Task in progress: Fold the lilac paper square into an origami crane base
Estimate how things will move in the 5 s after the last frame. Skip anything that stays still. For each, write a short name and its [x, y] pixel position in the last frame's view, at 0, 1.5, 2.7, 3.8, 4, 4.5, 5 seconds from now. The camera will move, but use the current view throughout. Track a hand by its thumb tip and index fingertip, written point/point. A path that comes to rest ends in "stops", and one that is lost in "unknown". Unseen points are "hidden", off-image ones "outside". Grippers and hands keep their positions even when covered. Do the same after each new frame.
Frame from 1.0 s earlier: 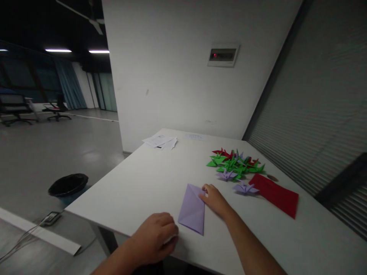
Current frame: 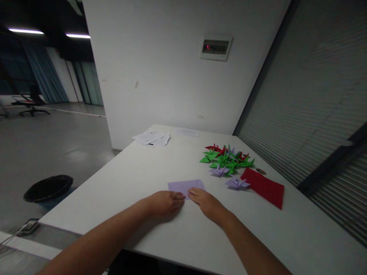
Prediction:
lilac paper square: [186, 190] [186, 188] [185, 194] [177, 193] [177, 193] [178, 191] [180, 192]
left hand: [179, 210]/[185, 204] [168, 192]/[170, 191] [173, 201]/[178, 199] [170, 182]/[167, 174] [166, 188]/[165, 174] [168, 185]/[165, 173] [168, 185]/[166, 176]
right hand: [196, 200]/[186, 194] [204, 205]/[195, 204] [195, 198]/[193, 190] [179, 218]/[172, 199] [179, 219]/[173, 203] [195, 189]/[196, 183] [195, 190]/[194, 191]

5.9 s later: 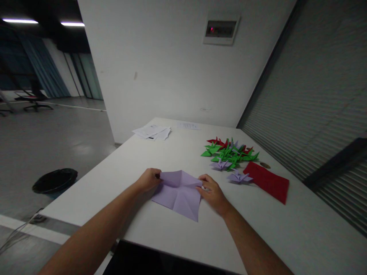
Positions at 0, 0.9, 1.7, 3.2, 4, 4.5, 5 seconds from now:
lilac paper square: [178, 192] [179, 199] [176, 202] [177, 200] [183, 181] [181, 173] [180, 172]
left hand: [161, 181]/[162, 181] [159, 181]/[165, 178] [167, 190]/[174, 186] [164, 189]/[173, 177] [173, 180]/[168, 168] [177, 185]/[171, 182] [176, 182]/[170, 181]
right hand: [197, 187]/[195, 187] [190, 203]/[184, 186] [186, 215]/[173, 204] [182, 197]/[181, 184] [187, 178]/[189, 174] [184, 178]/[186, 176] [180, 181]/[182, 178]

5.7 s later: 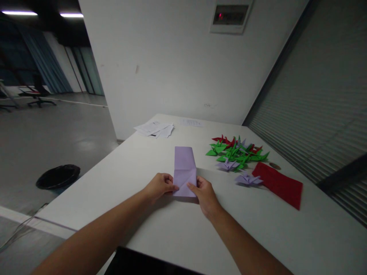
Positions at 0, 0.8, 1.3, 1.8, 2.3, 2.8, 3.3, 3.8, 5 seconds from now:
lilac paper square: [185, 172] [185, 170] [186, 169] [186, 169] [186, 169] [186, 168] [186, 168] [186, 168] [183, 164]
left hand: [181, 188]/[174, 185] [181, 183]/[176, 183] [181, 183]/[177, 184] [181, 184]/[178, 185] [179, 183]/[179, 184] [179, 183]/[179, 184] [180, 183]/[178, 184] [179, 183]/[179, 184] [177, 178]/[175, 174]
right hand: [186, 183]/[188, 179] [185, 181]/[189, 181] [187, 181]/[190, 181] [186, 181]/[190, 181] [186, 182]/[190, 180] [186, 182]/[190, 181] [185, 184]/[190, 181] [184, 184]/[191, 182] [187, 182]/[189, 191]

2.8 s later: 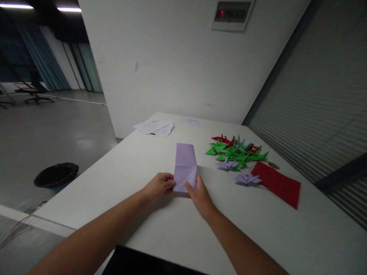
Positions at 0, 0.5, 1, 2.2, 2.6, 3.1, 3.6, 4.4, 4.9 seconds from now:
lilac paper square: [186, 167] [186, 167] [186, 168] [183, 163] [180, 163] [180, 170] [180, 204] [183, 200] [184, 199]
left hand: [179, 183]/[178, 183] [179, 182]/[178, 183] [179, 182]/[178, 183] [176, 177]/[175, 173] [175, 177]/[173, 172] [170, 177]/[169, 171] [180, 202]/[190, 202] [186, 220]/[194, 200] [180, 202]/[189, 195]
right hand: [185, 181]/[190, 180] [184, 183]/[189, 180] [183, 183]/[190, 181] [186, 182]/[188, 190] [189, 181]/[190, 188] [191, 183]/[195, 192] [199, 203]/[204, 209] [201, 199]/[205, 202] [203, 196]/[205, 197]

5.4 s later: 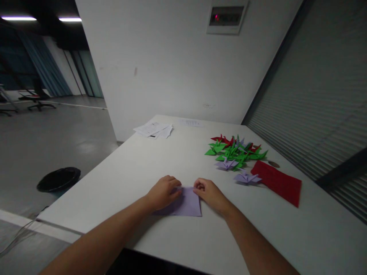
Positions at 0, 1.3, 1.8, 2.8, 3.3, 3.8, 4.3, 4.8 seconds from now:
lilac paper square: [179, 202] [177, 208] [177, 208] [179, 211] [185, 211] [185, 213] [187, 212] [189, 197]
left hand: [180, 192]/[183, 188] [181, 184]/[177, 179] [181, 184]/[175, 179] [180, 184]/[174, 180] [181, 194]/[188, 189] [178, 202]/[186, 191] [178, 222]/[187, 189] [179, 204]/[184, 182]
right hand: [193, 191]/[194, 190] [190, 186]/[192, 191] [190, 186]/[193, 192] [192, 185]/[194, 191] [196, 187]/[198, 193] [197, 189]/[200, 196] [198, 188]/[200, 194] [203, 181]/[203, 186]

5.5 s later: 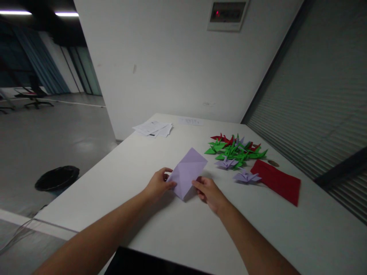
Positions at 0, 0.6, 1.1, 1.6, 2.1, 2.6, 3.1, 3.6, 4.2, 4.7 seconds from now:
lilac paper square: [187, 173] [187, 170] [187, 171] [185, 171] [184, 169] [184, 170] [183, 182] stops
left hand: [179, 183]/[173, 174] [180, 182]/[173, 175] [178, 183]/[174, 177] [179, 184]/[173, 179] [180, 184]/[172, 180] [179, 184]/[172, 180] [173, 182]/[175, 183] [175, 192]/[181, 184] [176, 201]/[180, 182] [175, 203]/[180, 182]
right hand: [191, 180]/[195, 184] [183, 192]/[186, 193] [183, 191]/[187, 194] [182, 189]/[187, 194] [185, 190]/[189, 194] [184, 190]/[190, 195] [192, 199]/[194, 202] [193, 201]/[195, 203] stops

